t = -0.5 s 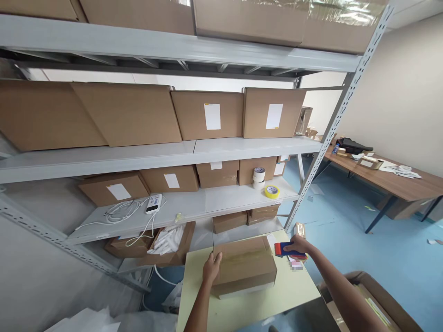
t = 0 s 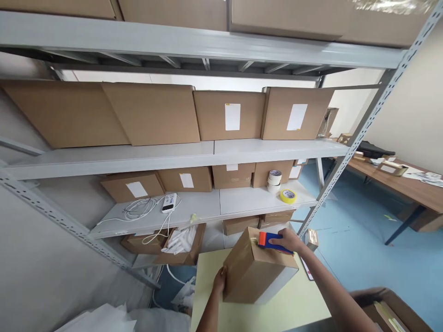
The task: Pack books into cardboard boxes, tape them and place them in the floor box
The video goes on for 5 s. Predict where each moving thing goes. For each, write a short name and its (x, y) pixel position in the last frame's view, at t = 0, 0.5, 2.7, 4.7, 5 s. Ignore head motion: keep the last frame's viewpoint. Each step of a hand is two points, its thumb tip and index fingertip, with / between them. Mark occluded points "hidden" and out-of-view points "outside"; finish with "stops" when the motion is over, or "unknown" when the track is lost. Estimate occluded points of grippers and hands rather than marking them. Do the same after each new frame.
taped cardboard box: (259, 267) (249, 279) (249, 260) stops
orange and blue tape dispenser: (273, 242) (242, 258) (297, 278) stops
left hand: (228, 262)/(229, 265) (227, 248)/(226, 245) (230, 269)/(226, 261) (283, 252)/(281, 254) (278, 253)/(277, 249)
right hand: (268, 240)/(279, 244) (237, 258)/(245, 248) unknown

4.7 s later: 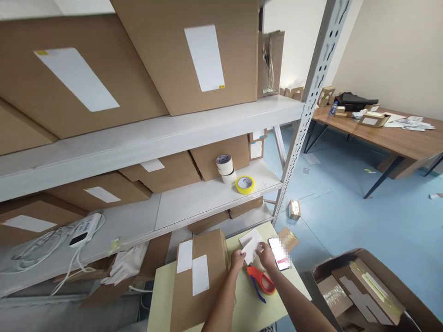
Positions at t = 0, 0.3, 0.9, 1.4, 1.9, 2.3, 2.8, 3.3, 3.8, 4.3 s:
white shipping label: (250, 249) (248, 254) (250, 246) (252, 247) (250, 244) (233, 259) (173, 279) (160, 289) (167, 296) (193, 279)
left hand: (249, 252)/(248, 255) (242, 257)/(241, 252) (249, 250)/(245, 247) (247, 249)/(242, 249) (245, 235)/(242, 230) (229, 263)/(228, 267) (172, 293)/(178, 292) (162, 299)/(169, 296) (170, 300)/(177, 295) (196, 290)/(200, 284)
right hand: (258, 249)/(259, 243) (258, 246)/(257, 250) (262, 238)/(265, 242) (260, 240)/(262, 242) (258, 241)/(257, 239) (236, 249)/(237, 242) (189, 288)/(196, 283) (177, 302)/(186, 300) (184, 304)/(192, 304) (212, 292)/(216, 293)

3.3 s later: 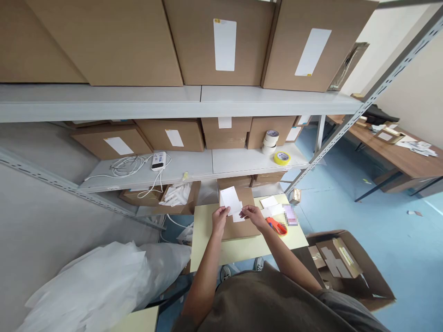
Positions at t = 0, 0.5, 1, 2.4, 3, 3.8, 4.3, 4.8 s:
white shipping label: (230, 200) (237, 203) (251, 199) (276, 212) (248, 205) (161, 228) (184, 214) (223, 215)
left hand: (231, 206)/(229, 209) (237, 207)/(235, 210) (252, 206)/(248, 208) (277, 206)/(274, 208) (244, 202)/(244, 207) (153, 229)/(160, 228) (185, 222)/(189, 223) (218, 220)/(216, 221)
right hand: (242, 209)/(242, 212) (248, 210)/(248, 213) (265, 208)/(264, 211) (276, 206)/(275, 209) (252, 206)/(256, 208) (177, 199)/(182, 200) (190, 216)/(190, 224) (223, 219)/(225, 222)

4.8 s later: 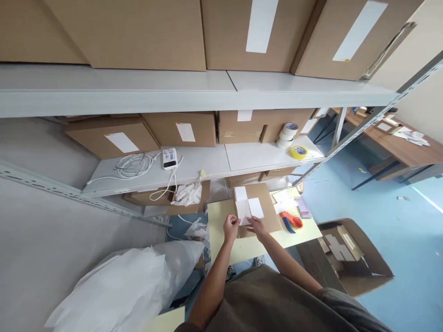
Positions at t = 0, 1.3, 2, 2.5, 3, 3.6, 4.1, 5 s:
left hand: (240, 218)/(236, 219) (239, 221)/(239, 220) (239, 221)/(239, 217) (243, 208)/(245, 209) (238, 210)/(238, 211) (239, 204)/(240, 204) (238, 203)/(240, 204) (243, 211)/(243, 203)
right hand: (246, 217)/(246, 219) (249, 220)/(251, 217) (248, 220)/(250, 219) (251, 213)/(252, 216) (255, 207)/(252, 212) (246, 215)/(250, 218) (245, 213)/(251, 212) (248, 213)/(244, 204)

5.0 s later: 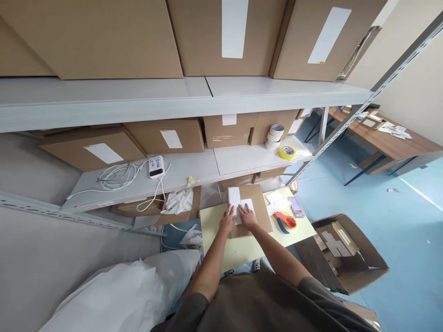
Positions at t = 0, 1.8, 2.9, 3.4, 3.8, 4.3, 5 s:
taped cardboard box: (249, 208) (226, 215) (305, 210) (357, 242) (351, 266) stops
white shipping label: (237, 215) (209, 217) hidden hidden hidden hidden hidden
left hand: (236, 216)/(235, 207) (216, 226)/(215, 218) (335, 224)/(324, 207) (408, 246)/(397, 232) (417, 242)/(396, 225) (374, 221)/(359, 210) (289, 198)/(282, 190)

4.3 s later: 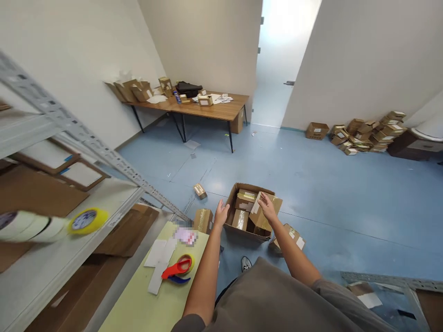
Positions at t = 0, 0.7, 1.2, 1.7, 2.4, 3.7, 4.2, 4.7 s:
orange and blue tape dispenser: (179, 269) (179, 269) (179, 269) (181, 270) (184, 271) outside outside outside
left hand: (229, 203)/(222, 198) (112, 310)/(112, 294) outside (157, 324)/(150, 322) outside/(149, 328) outside outside outside
right hand: (257, 200)/(260, 192) (159, 271)/(165, 248) (118, 312)/(119, 291) unknown

